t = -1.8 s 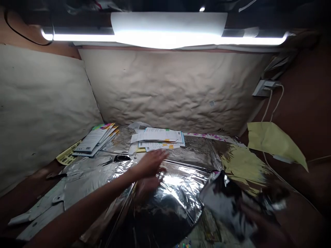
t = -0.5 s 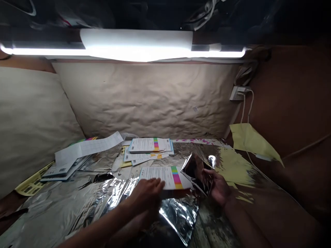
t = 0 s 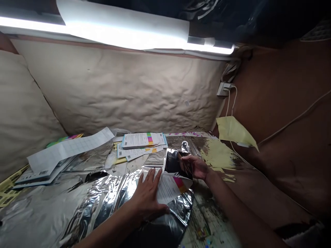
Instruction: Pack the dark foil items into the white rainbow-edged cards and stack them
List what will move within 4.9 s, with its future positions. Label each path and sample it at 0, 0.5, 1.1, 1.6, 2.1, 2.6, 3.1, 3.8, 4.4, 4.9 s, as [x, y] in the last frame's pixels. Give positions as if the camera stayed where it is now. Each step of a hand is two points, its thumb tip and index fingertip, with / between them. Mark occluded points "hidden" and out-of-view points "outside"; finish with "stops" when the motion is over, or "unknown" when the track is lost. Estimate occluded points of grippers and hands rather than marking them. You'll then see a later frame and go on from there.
folded dark foil piece: [178, 164] [183, 161] [183, 173] [180, 170] [180, 165] [180, 165] [181, 166] [172, 158] [173, 165] [171, 165]
white rainbow-edged card sleeve: [167, 186] [155, 180] [154, 174] [153, 172] [153, 174] [153, 176] [154, 177] [150, 179] [149, 182] [156, 205]
left hand: [165, 210]/[161, 172] [165, 195]/[161, 161] [158, 189]/[169, 161] [161, 189]/[169, 161] [161, 188]/[168, 160] [163, 194]/[170, 163] [165, 195]/[171, 163] [169, 191]/[162, 157] [169, 187]/[159, 159] [167, 178]/[155, 155]
right hand: [183, 160]/[182, 160] [188, 156]/[187, 156] [180, 169]/[177, 174] [179, 163]/[166, 177] [176, 170]/[168, 167] [170, 176]/[166, 178] [173, 177]/[168, 180] [173, 174]/[166, 162] [180, 159]/[178, 159] [171, 175]/[171, 158]

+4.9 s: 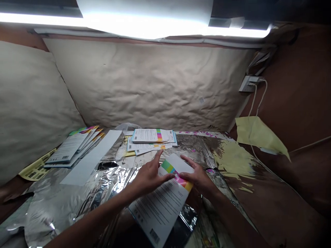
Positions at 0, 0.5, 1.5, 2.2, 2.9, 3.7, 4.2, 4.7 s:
folded dark foil piece: [179, 164] [172, 170] hidden hidden hidden hidden hidden hidden
white rainbow-edged card sleeve: [161, 203] [167, 214] [163, 225] [171, 227] [169, 230] [163, 213] [167, 216] [172, 212]
left hand: [174, 177]/[163, 151] [167, 177]/[167, 172] [165, 184]/[171, 185] [169, 189]/[175, 189] [162, 194]/[161, 183] [171, 182]/[170, 179] [170, 187]/[173, 178] [174, 183]/[175, 178]
right hand: [179, 175]/[180, 156] [177, 177]/[176, 175] [172, 188]/[174, 187] [175, 189]/[173, 191] [174, 193]/[175, 185] [177, 176]/[174, 173] [176, 178]/[174, 174] [180, 173]/[179, 173]

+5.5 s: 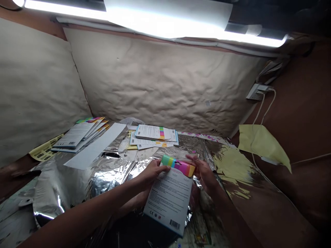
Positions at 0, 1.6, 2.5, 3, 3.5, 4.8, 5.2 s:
white rainbow-edged card sleeve: [171, 194] [80, 130] [73, 133] stops
long white paper strip: [97, 146] [97, 146] [100, 122] [146, 128] [154, 132] stops
large silver foil balloon: [132, 200] [132, 200] [132, 200] [132, 200] [95, 172] [74, 187] [98, 179]
left hand: [173, 167]/[173, 168] [91, 138]/[79, 131] [86, 147]/[79, 131] [82, 145]/[79, 131] [82, 145]/[78, 132] [80, 145]/[76, 131] [82, 138]/[79, 132]
right hand: [192, 157]/[185, 156] [170, 167]/[171, 161] [110, 121]/[109, 125] [143, 127]/[139, 124] [113, 138]/[117, 136] [92, 150]/[99, 156] [133, 165]/[133, 170]

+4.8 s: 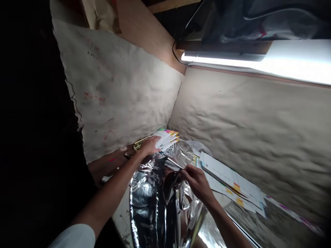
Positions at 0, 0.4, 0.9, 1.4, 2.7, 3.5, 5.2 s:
large silver foil balloon: [171, 203] [179, 200] [196, 219] outside outside outside [213, 232]
left hand: [160, 150]/[161, 137] [166, 147]/[164, 140] [255, 229]/[244, 218] unknown
right hand: [182, 169]/[183, 177] [252, 237]/[249, 245] outside outside outside [215, 214]/[220, 220] unknown

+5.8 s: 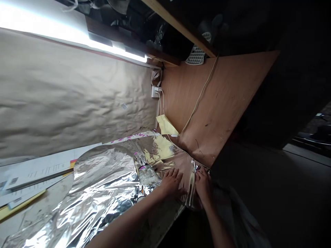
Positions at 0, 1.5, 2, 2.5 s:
large silver foil balloon: [129, 183] [153, 176] [143, 174] [95, 214]
left hand: [187, 191]/[184, 175] [168, 156]/[162, 164] [86, 169]/[85, 170] outside
right hand: [198, 174]/[195, 171] [189, 165]/[188, 168] [206, 173]/[209, 180] [156, 183]/[155, 168]

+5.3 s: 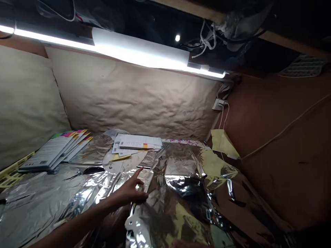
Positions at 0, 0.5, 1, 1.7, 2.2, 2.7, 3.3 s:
large silver foil balloon: [181, 200] [178, 190] [185, 178] [175, 176] [180, 180] [166, 153] [156, 197]
left hand: [148, 192]/[144, 167] [150, 177]/[158, 185] [165, 185]/[167, 167] [165, 195]/[166, 175] [162, 185]/[162, 165] [154, 140]/[151, 141] [136, 215]/[141, 219]

